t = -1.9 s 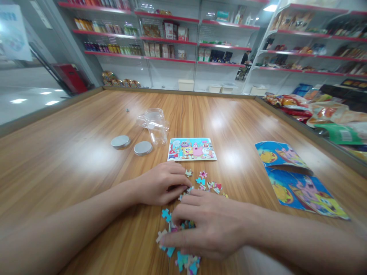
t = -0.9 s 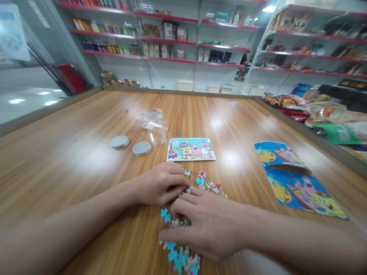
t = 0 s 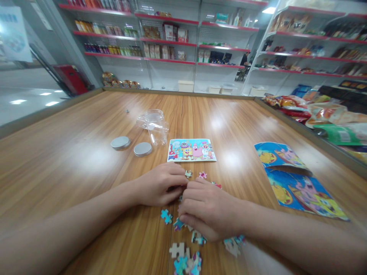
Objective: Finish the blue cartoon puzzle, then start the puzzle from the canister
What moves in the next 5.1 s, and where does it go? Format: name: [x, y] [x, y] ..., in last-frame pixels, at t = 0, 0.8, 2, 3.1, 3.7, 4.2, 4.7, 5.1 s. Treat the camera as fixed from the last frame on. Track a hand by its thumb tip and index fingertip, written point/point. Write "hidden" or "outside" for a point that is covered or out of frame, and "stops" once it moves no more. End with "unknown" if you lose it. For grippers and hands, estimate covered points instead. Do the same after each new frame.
right hand: [181, 219]/[188, 219] [188, 212]/[185, 213] [185, 228]/[185, 220] [201, 226]/[191, 226] [201, 225]/[195, 225] [198, 238]/[197, 226] [197, 244]/[197, 227] [200, 262]/[196, 228]

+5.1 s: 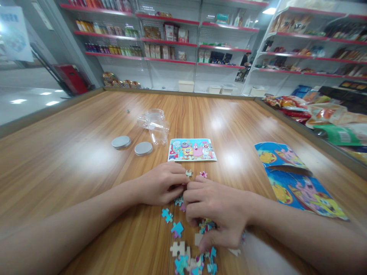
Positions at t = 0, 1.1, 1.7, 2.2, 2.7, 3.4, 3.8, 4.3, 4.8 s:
right hand: [200, 261]/[197, 228] [197, 257]/[198, 228] [193, 249]/[194, 226] [190, 240]/[197, 225] [193, 252]/[193, 225] [187, 242]/[189, 228] [200, 218]/[185, 224] [191, 222]/[186, 231] [200, 234]/[192, 232]

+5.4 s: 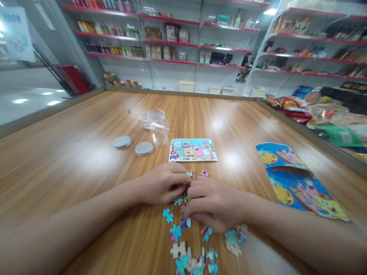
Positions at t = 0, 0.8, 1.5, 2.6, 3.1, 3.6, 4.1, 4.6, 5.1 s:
left hand: [187, 186]/[189, 190] [187, 186]/[189, 190] [187, 187]/[191, 190] [187, 187]/[190, 190] [186, 187]/[188, 191] [185, 185]/[186, 191] [185, 179]/[192, 180] [186, 182]/[190, 185] [186, 182]/[188, 186]
right hand: [194, 216]/[189, 220] [188, 223]/[188, 218] [187, 228]/[186, 223] [190, 215]/[188, 215] [190, 206]/[188, 205] [191, 199]/[188, 202] [193, 191]/[189, 194] [193, 191]/[190, 194] [195, 196]/[192, 194]

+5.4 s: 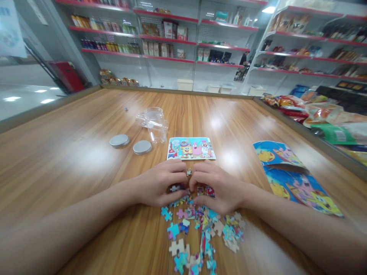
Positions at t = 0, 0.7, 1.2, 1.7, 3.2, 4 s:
left hand: [185, 191]/[188, 191] [190, 222]/[199, 222] [190, 205]/[194, 208] [190, 248]/[206, 226] [186, 218]/[195, 216] [189, 220]/[187, 220]
right hand: [197, 202]/[195, 193] [209, 207]/[207, 202] [204, 205]/[206, 201] [211, 229]/[203, 214] [207, 226]/[209, 219] [209, 221]/[215, 223]

